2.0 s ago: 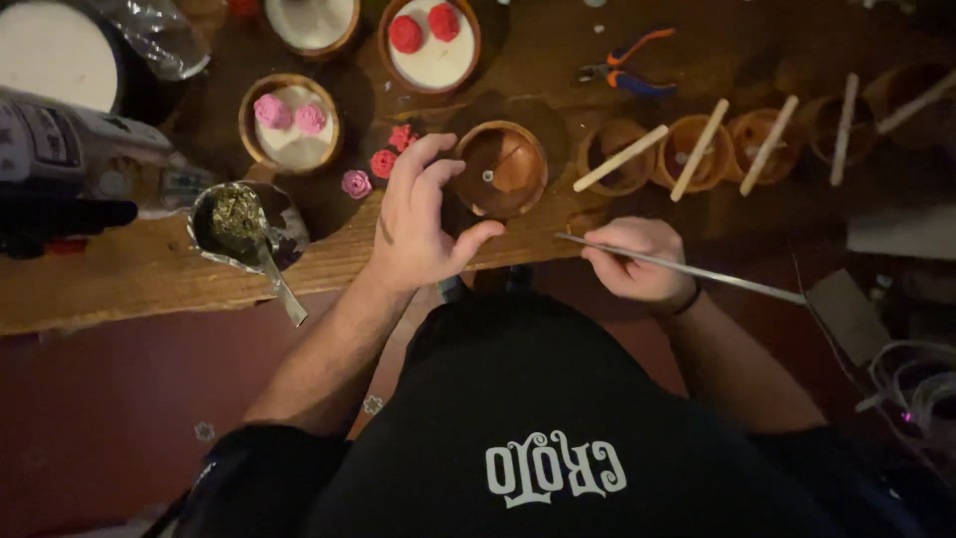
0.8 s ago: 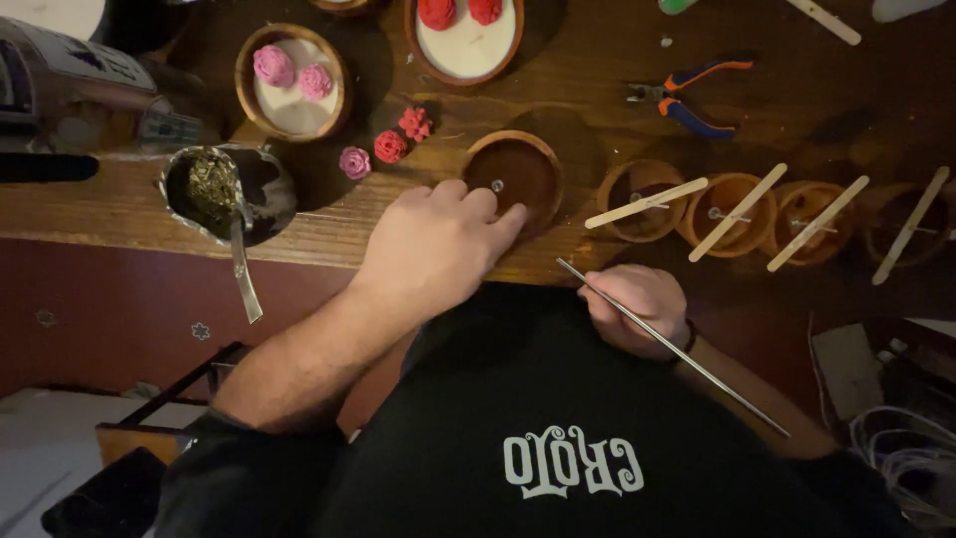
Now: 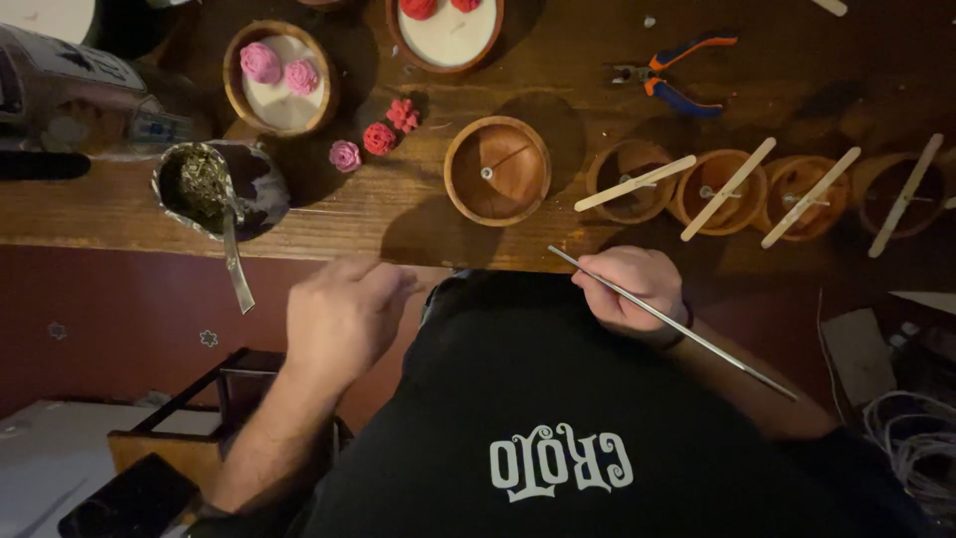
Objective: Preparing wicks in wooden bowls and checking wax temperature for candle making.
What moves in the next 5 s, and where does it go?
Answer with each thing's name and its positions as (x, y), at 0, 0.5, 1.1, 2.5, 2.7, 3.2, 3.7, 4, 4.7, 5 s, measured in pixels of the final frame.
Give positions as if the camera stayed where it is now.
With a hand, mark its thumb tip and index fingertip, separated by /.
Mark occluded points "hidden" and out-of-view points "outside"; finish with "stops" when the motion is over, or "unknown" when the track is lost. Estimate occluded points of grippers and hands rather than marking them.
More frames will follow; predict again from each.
thin metal rod: (671, 323) (687, 322) (646, 354) (414, 244) (416, 241) (417, 238) (420, 241) (422, 239) stops
left hand: (413, 280)/(401, 283) (536, 302)/(543, 248) (480, 349)/(468, 333) (420, 267)/(447, 266) (424, 262)/(447, 261) (424, 259)/(445, 260) (426, 259)/(439, 271) (425, 261)/(437, 272) (432, 259)/(437, 273) (433, 261)/(432, 276)
right hand: (582, 287)/(578, 256) (577, 290)/(576, 281) (573, 336)/(536, 332) (513, 244)/(505, 157) (510, 240)/(497, 155) (514, 238)/(502, 179) (505, 237)/(498, 155) (506, 231)/(498, 162) (510, 232)/(508, 191) (503, 227)/(498, 166)

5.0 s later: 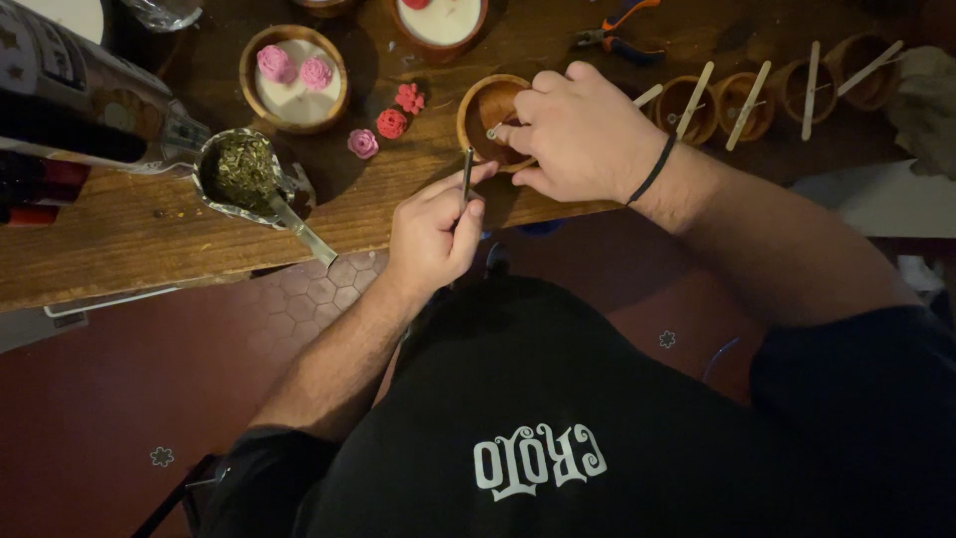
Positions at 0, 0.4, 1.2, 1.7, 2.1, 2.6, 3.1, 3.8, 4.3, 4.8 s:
thin metal rod: (466, 187) (467, 188) (469, 187) (451, 184) (467, 146) (627, 40) outside outside stops
yellow cloth: (925, 102) (925, 102) (925, 102) (925, 102) (925, 102) (925, 102) (925, 102) outside outside (702, 423)
left hand: (478, 201)/(472, 227) (479, 201)/(473, 226) (478, 200)/(476, 225) (471, 201)/(471, 224) (481, 185)/(480, 216) outside outside (780, 44)/(771, 27) (765, 343)/(729, 277) (670, 397)/(650, 353)
right hand: (515, 182)/(499, 129) (517, 183)/(511, 135) (523, 192)/(513, 142) (596, 192)/(560, 186) (670, 300)/(628, 283) (768, 293)/(734, 282) (844, 270)/(818, 252) (912, 101)/(919, 88) (847, 262)/(859, 251) (728, 464)/(632, 404)

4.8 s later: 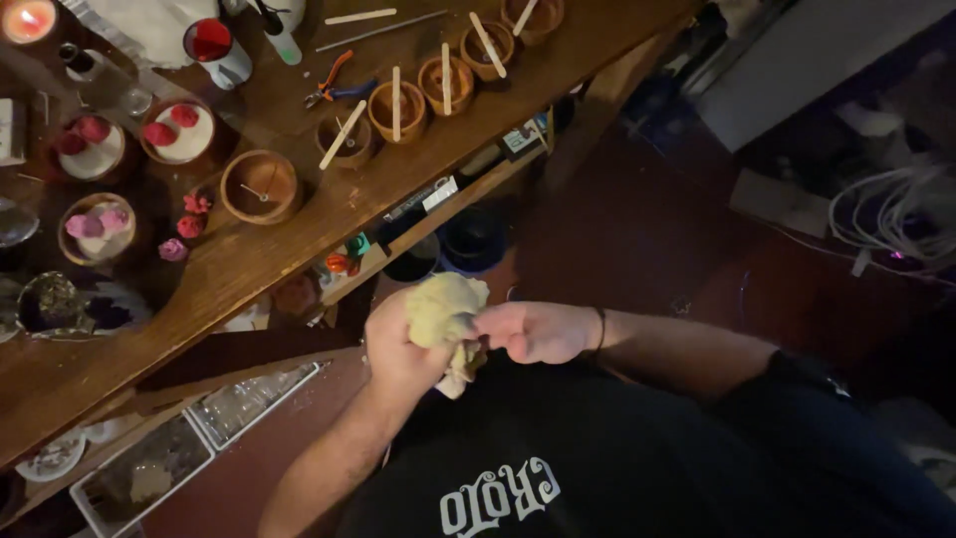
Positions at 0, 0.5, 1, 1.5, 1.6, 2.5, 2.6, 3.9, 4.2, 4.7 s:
yellow cloth: (447, 321) (436, 352) (656, 278) (829, 199) (836, 183) (705, 74) (687, 70) outside stops
left hand: (472, 323)/(445, 295) (406, 309)/(431, 297) (718, 274)/(680, 209) (830, 221)/(773, 195) (828, 209)/(784, 182) (682, 97)/(688, 85) (681, 91)/(686, 73) outside outside outside
right hand: (509, 349)/(439, 344) (477, 358)/(463, 359) (612, 281)/(601, 274) (835, 214)/(762, 203) (879, 208)/(781, 197) (730, 91)/(698, 48) (714, 91)/(689, 54) (690, 26)/(637, 19) (693, 32)/(638, 19) (696, 30)/(638, 21)

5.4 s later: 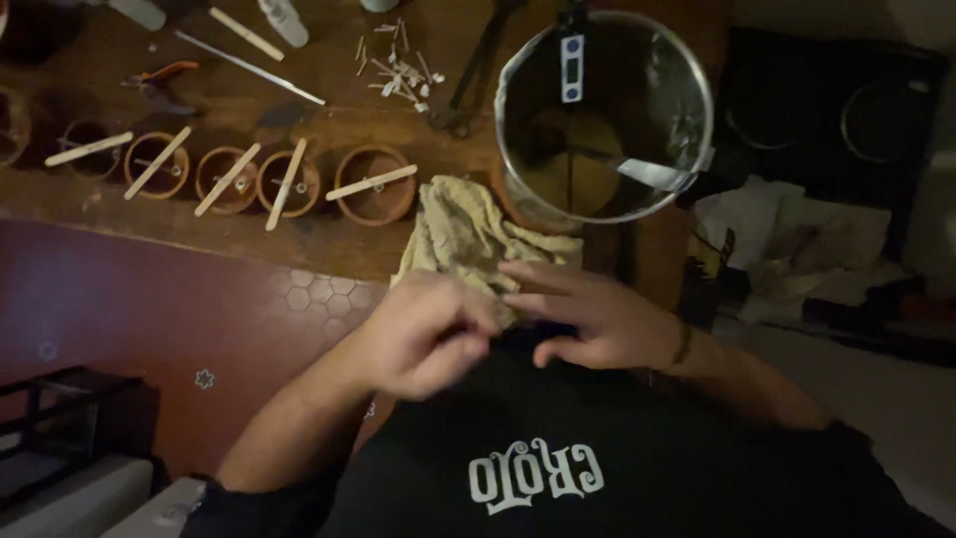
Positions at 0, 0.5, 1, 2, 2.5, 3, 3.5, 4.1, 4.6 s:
long metal spoon: (636, 169) (636, 169) (636, 169) (636, 169) (636, 169) (636, 169) (636, 169) (626, 167) (631, 99)
left hand: (484, 342)/(490, 338) (480, 285)/(472, 283) (478, 281)/(469, 281) stops
right hand: (540, 363)/(506, 300) (707, 165)/(706, 135) (576, 48)/outside (599, 55)/(576, 36) (590, 65)/(566, 41) (579, 45)/outside (577, 49)/outside (695, 209)/(651, 174) (678, 104)/(660, 88)

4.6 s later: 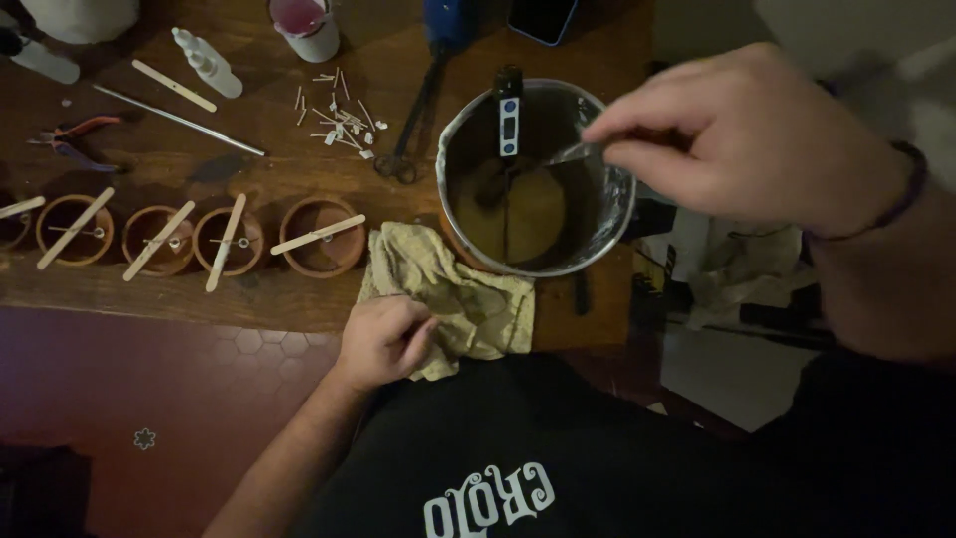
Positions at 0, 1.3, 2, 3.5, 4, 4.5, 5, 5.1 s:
long metal spoon: (565, 155) (585, 134) (572, 150) (581, 128) (569, 138) (556, 187) (596, 148) (586, 128)
right hand: (608, 159)/(590, 144) (604, 130)/(588, 138) (583, 140)/(573, 144) (595, 114)/(578, 122) (587, 121)/(570, 128) (592, 141)/(571, 149) (610, 115)/(591, 131) (603, 113)/(584, 120)

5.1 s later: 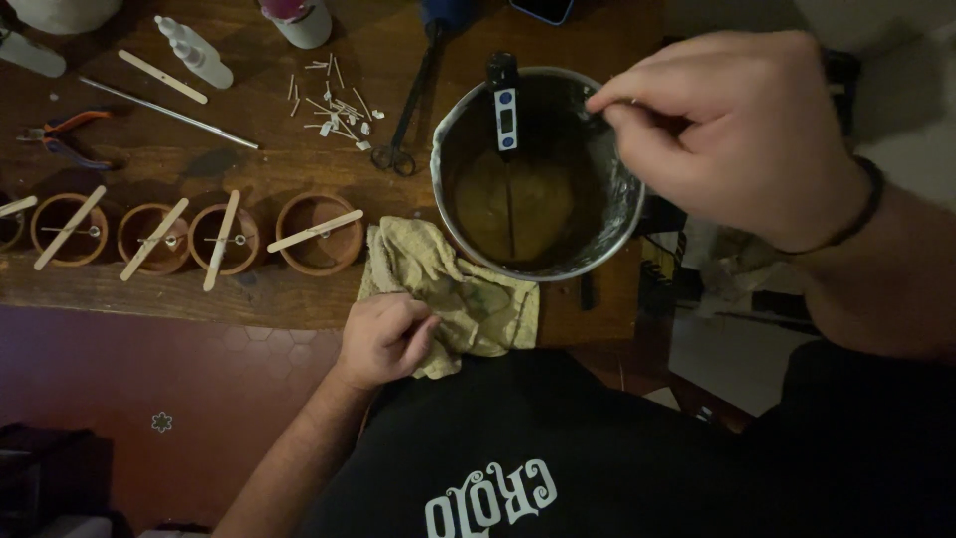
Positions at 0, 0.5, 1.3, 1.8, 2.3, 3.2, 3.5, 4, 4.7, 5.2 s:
long metal spoon: (590, 120) (563, 148) (560, 180) (596, 140) (579, 123) (563, 187) (559, 157) (575, 177) (562, 183) (596, 133)
right hand: (608, 102)/(588, 109) (591, 126)/(571, 134) (596, 129)/(573, 142) (617, 105)/(590, 124) (605, 108)/(577, 116) (599, 128)/(573, 145) (590, 129)/(563, 138) (607, 120)/(580, 134) (604, 128)/(573, 142) (620, 102)/(590, 115)

